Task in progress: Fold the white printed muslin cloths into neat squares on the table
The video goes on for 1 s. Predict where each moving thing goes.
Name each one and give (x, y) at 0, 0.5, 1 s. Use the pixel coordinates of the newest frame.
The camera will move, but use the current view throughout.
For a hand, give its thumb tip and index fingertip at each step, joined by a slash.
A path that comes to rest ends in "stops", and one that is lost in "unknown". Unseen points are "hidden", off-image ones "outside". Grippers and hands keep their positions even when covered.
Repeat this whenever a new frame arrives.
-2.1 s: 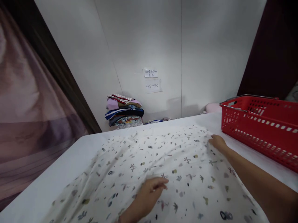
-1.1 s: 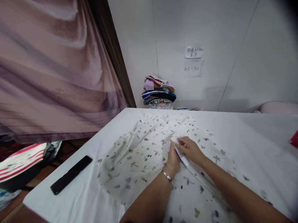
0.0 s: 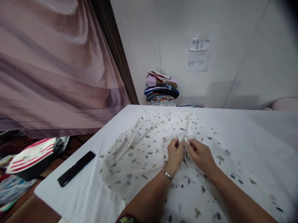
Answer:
left hand: (182, 142)/(181, 145) (184, 144)/(186, 145) (185, 144)/(188, 148)

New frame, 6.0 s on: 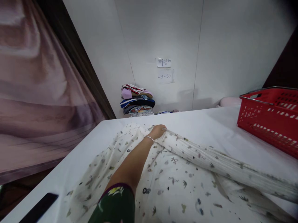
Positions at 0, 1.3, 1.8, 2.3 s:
white printed muslin cloth: (170, 177) (183, 177) (181, 193) (182, 186)
left hand: (164, 131)/(166, 131) (145, 134)/(146, 137) (140, 175)/(144, 172) (146, 179)/(147, 172)

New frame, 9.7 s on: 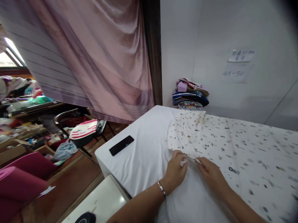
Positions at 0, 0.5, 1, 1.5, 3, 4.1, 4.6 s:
white printed muslin cloth: (235, 158) (227, 150) (217, 147) (208, 143) (201, 138) (202, 137) (199, 136)
left hand: (187, 164)/(188, 161) (170, 132)/(178, 130) (163, 131)/(166, 131) (165, 132)/(164, 131) (158, 130)/(159, 133) (149, 132)/(152, 136) (147, 133)/(150, 136)
right hand: (198, 163)/(193, 163) (196, 163)/(192, 162) (191, 170)/(188, 171) (165, 139)/(164, 133) (161, 132)/(158, 131) (163, 131)/(161, 132) (157, 133)/(156, 132)

